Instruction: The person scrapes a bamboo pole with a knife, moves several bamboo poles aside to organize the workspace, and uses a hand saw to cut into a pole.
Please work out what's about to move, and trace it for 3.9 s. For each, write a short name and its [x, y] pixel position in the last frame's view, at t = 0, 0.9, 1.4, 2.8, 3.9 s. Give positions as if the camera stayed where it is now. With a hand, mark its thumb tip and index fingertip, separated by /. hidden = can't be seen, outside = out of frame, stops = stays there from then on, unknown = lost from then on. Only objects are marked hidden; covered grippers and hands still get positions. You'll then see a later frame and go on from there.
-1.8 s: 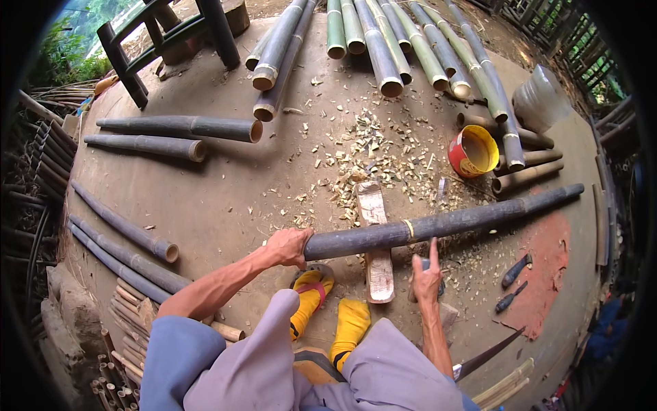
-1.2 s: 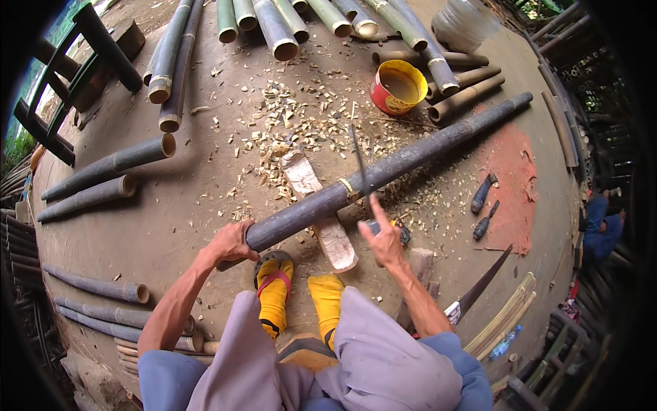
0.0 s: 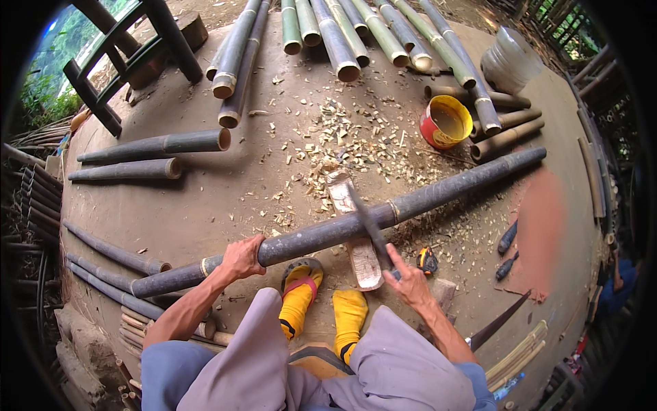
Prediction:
large knife with wooden handle: [373, 232] [409, 214] [363, 233] [375, 221] [386, 219]
left hand: [262, 270]/[262, 246] [264, 261]/[266, 238] [260, 264]/[263, 238] [272, 262]/[276, 237] [269, 250]/[275, 227]
right hand: [393, 260]/[407, 231] [399, 252]/[414, 225] [380, 267]/[390, 238] [393, 254]/[407, 225] [392, 256]/[408, 228]

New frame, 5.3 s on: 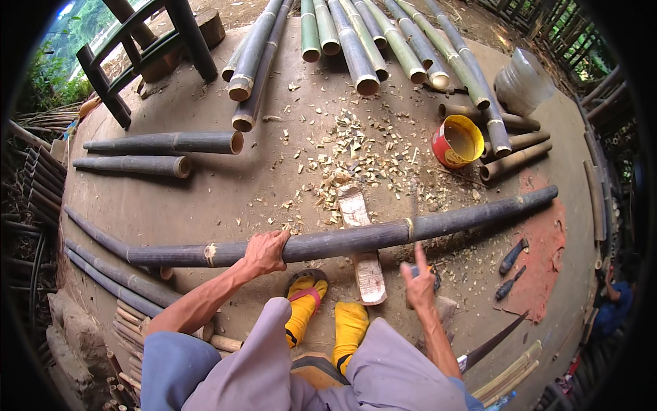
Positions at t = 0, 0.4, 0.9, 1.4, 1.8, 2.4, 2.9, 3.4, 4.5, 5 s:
large knife with wooden handle: [415, 232] [399, 231] [382, 237] [422, 227] [385, 239] [400, 232] [433, 241] [420, 244] [406, 247] [414, 244]
left hand: [281, 263]/[284, 240] [284, 265]/[288, 241] [282, 264]/[287, 240] [279, 265]/[286, 238] [280, 267]/[286, 239] [278, 268]/[288, 244] [283, 278]/[286, 250] [280, 278]/[284, 250] [268, 281]/[271, 256] [265, 284]/[269, 258]
right hand: [404, 265]/[422, 241] [400, 273]/[415, 245] [397, 267]/[415, 241] [408, 258]/[425, 238] [396, 273]/[412, 245] [396, 270]/[412, 244] [434, 259]/[428, 259] [423, 261]/[420, 269] [409, 266]/[402, 273] [417, 261]/[412, 269]

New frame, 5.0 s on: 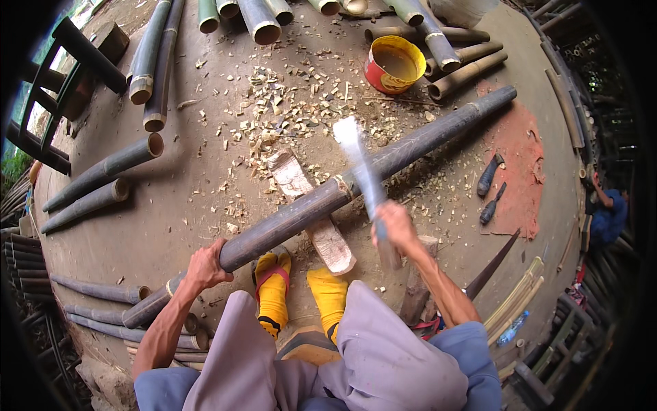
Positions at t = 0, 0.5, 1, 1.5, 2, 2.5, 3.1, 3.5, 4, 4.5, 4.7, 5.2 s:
long dark bamboo pole: [322, 200] [322, 203] [323, 202] [321, 202] [324, 199] [326, 199] [317, 206] [269, 234] [266, 232] [288, 220] stops
large knife with wooden handle: [370, 188] [373, 187] [390, 184] [313, 225] [334, 208] [390, 175] [366, 188] [406, 174] [362, 171] [381, 170] [401, 158] [371, 184]
left hand: [230, 277]/[225, 248] [228, 278]/[226, 249] [227, 278]/[224, 249] [229, 278]/[224, 247] [231, 274]/[226, 244] [231, 271]/[225, 242] [263, 261]/[256, 227] [181, 306]/[175, 279] [259, 254]/[253, 225] [248, 266]/[243, 233] [233, 276]/[230, 242] [256, 261]/[249, 231]
right hand: [377, 206]/[375, 215] [377, 206]/[373, 215] [378, 208]/[385, 195] [340, 264]/[341, 231] [344, 248]/[355, 212] [384, 205]/[400, 176] [362, 230]/[379, 201] [392, 229]/[411, 202] [364, 215]/[376, 185] [381, 204]/[394, 171] [392, 195]/[407, 171] [378, 224]/[388, 192]

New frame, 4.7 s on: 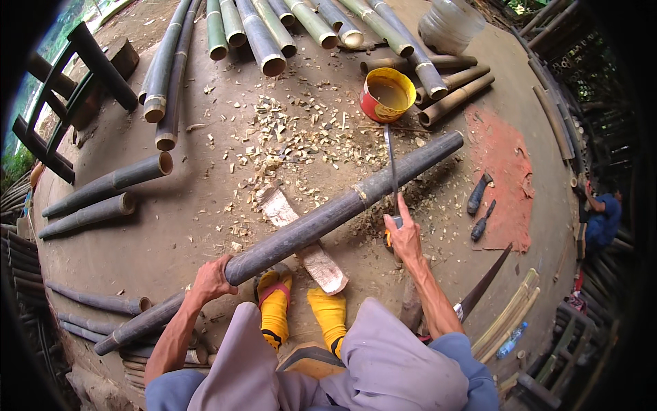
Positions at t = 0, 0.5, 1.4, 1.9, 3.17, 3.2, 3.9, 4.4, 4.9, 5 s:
long dark bamboo pole: [285, 241] [288, 245] [287, 245] [272, 254] [286, 245] stops
large knife with wooden handle: [394, 183] [367, 207] [384, 191] [340, 219] [318, 237] [323, 230] [356, 209] [390, 200] [348, 211] [374, 204]
left hand: [236, 292]/[234, 260] [259, 279]/[253, 251] [241, 288]/[238, 259] [244, 283]/[240, 254] [243, 286]/[240, 254] [245, 284]/[241, 253] stops
right hand: [386, 216]/[400, 194] [374, 243]/[383, 213] [370, 237]/[382, 210] [357, 249]/[366, 218] [335, 273]/[340, 242] [338, 266]/[345, 236] [359, 247]/[372, 217] [375, 227]/[392, 206] [351, 250]/[362, 219] [360, 239]/[376, 214]

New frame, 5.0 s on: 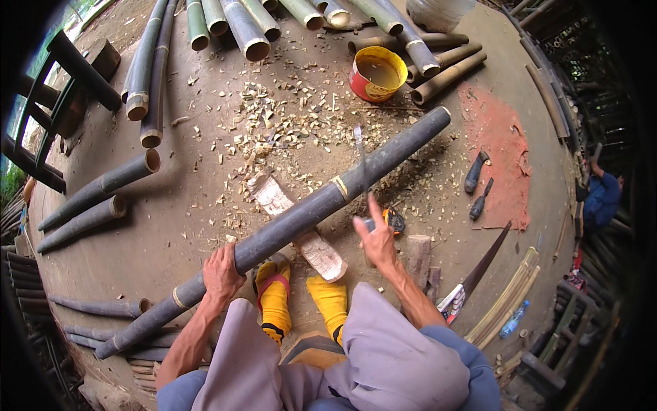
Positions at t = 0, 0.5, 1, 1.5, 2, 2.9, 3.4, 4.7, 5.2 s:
long dark bamboo pole: [277, 233] [277, 233] [279, 232] [277, 232] [277, 235] [273, 240] [271, 239] [266, 240] [263, 239]
large knife with wooden handle: [365, 185] [365, 179] [323, 217] [328, 204] [400, 178] [338, 201] [353, 190] [360, 187] [476, 221]
left hand: [241, 274]/[233, 249] [239, 280]/[233, 252] [238, 280]/[237, 253] [232, 280]/[242, 256] [236, 283]/[238, 255] [223, 291]/[216, 264] [221, 290]/[214, 263] [216, 294]/[208, 268] [216, 290]/[208, 267]
right hand: [354, 223]/[369, 195] [360, 219]/[376, 192] [345, 252]/[352, 218] [348, 241]/[354, 207] [386, 212]/[400, 190] [348, 223]/[346, 234] [357, 208]/[353, 219] [357, 204]/[353, 214] [458, 227]/[480, 219]

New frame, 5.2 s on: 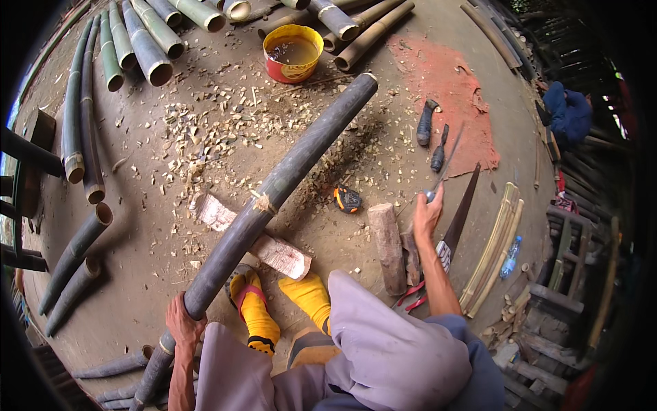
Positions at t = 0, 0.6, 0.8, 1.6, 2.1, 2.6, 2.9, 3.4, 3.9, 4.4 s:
long dark bamboo pole: [228, 252] [236, 269] [252, 280] [217, 262] [180, 291] [188, 274] [186, 259] [265, 128] [229, 159] [195, 150]
large knife with wooden handle: [439, 180] [432, 187] [428, 206] stops
left hand: [199, 314]/[184, 294] [214, 325]/[200, 300] [241, 310]/[228, 286] [209, 371]/[187, 355] outside/[213, 407] [148, 351]/[126, 338] [125, 297]/[99, 280] [172, 207]/[175, 151] [276, 180]/[269, 159] [210, 158]/[221, 152]
right hand: [423, 189]/[445, 175] [415, 191]/[430, 174] [326, 262]/[316, 237] [257, 168]/[248, 144] [162, 251]/[159, 222] [266, 196]/[248, 163] [391, 197]/[355, 150] [428, 221]/[396, 163] [347, 263]/[320, 242] [364, 311]/[377, 274]

